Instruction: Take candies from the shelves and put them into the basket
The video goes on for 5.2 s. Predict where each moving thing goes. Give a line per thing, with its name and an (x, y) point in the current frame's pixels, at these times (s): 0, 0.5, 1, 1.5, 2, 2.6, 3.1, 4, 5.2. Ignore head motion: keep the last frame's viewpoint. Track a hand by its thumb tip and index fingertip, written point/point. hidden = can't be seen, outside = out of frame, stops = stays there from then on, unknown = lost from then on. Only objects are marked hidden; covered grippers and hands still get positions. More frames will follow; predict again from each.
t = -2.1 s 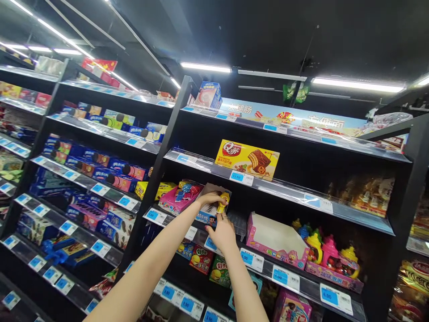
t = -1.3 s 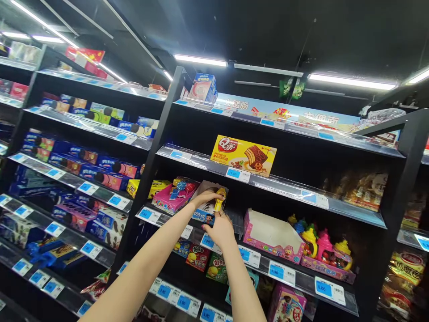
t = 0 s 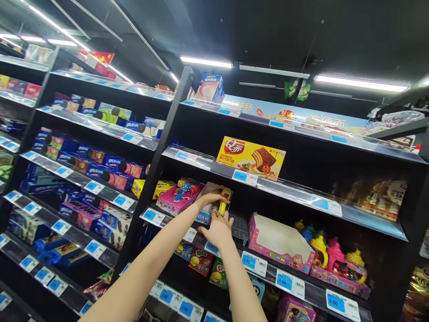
bunch of yellow lollipop packets: (224, 200) (222, 191) (172, 293) outside outside outside outside outside outside
left hand: (229, 203)/(229, 199) (228, 187)/(227, 183) (172, 279)/(186, 264) outside outside outside outside outside outside
right hand: (198, 225)/(210, 217) (198, 225)/(211, 217) (209, 262)/(202, 257) outside outside outside outside outside unknown

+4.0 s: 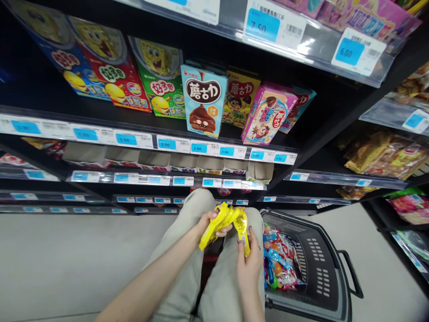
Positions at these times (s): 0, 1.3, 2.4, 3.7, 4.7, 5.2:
bunch of yellow lollipop packets: (216, 224) (222, 223) (220, 223) (219, 222) (223, 222) (226, 224)
yellow lollipop packet: (242, 229) (263, 259) hidden hidden hidden hidden
yellow lollipop packet: hidden hidden (230, 227) (231, 223) (263, 261) hidden
left hand: (217, 217)/(235, 212) (225, 216)/(236, 203) (229, 209)/(231, 201) (228, 210)/(229, 197) (231, 209)/(232, 205) (236, 216)/(232, 206)
right hand: (242, 242)/(247, 228) (263, 267)/(266, 263) (229, 238)/(230, 234) (238, 239)/(236, 227) (265, 275)/(265, 265) (263, 251)/(259, 246)

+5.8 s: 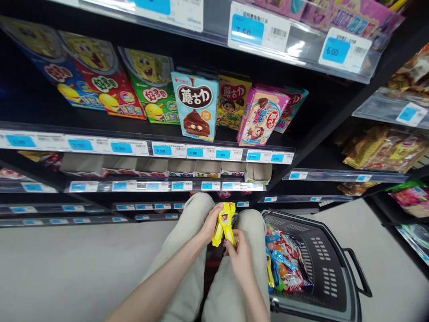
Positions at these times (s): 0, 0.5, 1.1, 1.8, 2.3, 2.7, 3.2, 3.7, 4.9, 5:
bunch of yellow lollipop packets: (221, 225) (221, 229) (220, 229) (219, 233) (225, 224) (227, 226) (231, 227) (226, 229) (217, 217) (217, 217)
yellow lollipop packet: (227, 226) (232, 224) (231, 220) (233, 225) (255, 250) (268, 263) hidden hidden hidden hidden
yellow lollipop packet: hidden hidden hidden hidden hidden hidden hidden (249, 226) (234, 221) (229, 221)
left hand: (224, 205)/(229, 203) (226, 205)/(231, 205) (227, 209)/(231, 206) (228, 210)/(234, 207) (230, 211)/(232, 206) (232, 213)/(234, 202) (237, 218)/(236, 208) (237, 217)/(234, 216) (225, 207)/(221, 206) (224, 205)/(220, 204)
right hand: (228, 240)/(228, 236) (233, 238)/(234, 240) (235, 239)/(235, 224) (236, 236)/(231, 234) unknown

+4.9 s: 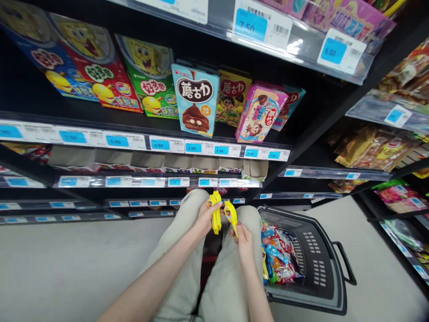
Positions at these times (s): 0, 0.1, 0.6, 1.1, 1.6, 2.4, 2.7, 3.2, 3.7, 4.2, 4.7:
bunch of yellow lollipop packets: (215, 212) (215, 212) (215, 213) (218, 218) (224, 220) (228, 220) (231, 220) (230, 222) (229, 220) (227, 225) (227, 226)
yellow lollipop packet: (231, 216) (227, 216) (231, 218) (251, 243) (265, 260) hidden hidden hidden hidden hidden hidden
yellow lollipop packet: hidden hidden hidden hidden hidden hidden (237, 220) (250, 229) (251, 229) (250, 229) (247, 228)
left hand: (223, 202)/(219, 201) (221, 201)/(218, 200) (224, 204)/(219, 202) (220, 199)/(222, 205) (229, 213)/(230, 206) (233, 214)/(235, 209) (233, 214)/(237, 208) (233, 213)/(238, 209) (230, 208)/(237, 212) (237, 220)/(234, 216) (236, 216)/(237, 216)

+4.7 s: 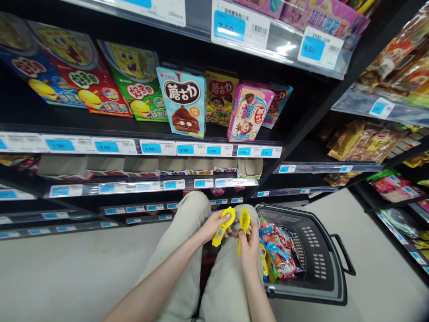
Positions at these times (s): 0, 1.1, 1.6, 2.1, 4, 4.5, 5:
bunch of yellow lollipop packets: (224, 225) (226, 227) (229, 220) (225, 216) hidden hidden hidden
yellow lollipop packet: (244, 226) (243, 225) (231, 221) (227, 219) hidden hidden hidden
right hand: (241, 229)/(246, 219) (242, 228)/(245, 220) (226, 227)/(236, 216) (228, 227)/(236, 216) unknown

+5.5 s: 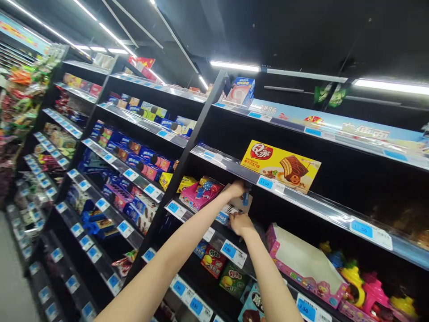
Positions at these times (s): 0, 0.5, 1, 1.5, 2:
blue lollipop packet: (246, 196) (218, 313) outside hidden hidden
left hand: (253, 187)/(248, 184) (219, 308)/(219, 284) outside unknown
right hand: (231, 217)/(231, 219) (220, 317)/(222, 295) unknown

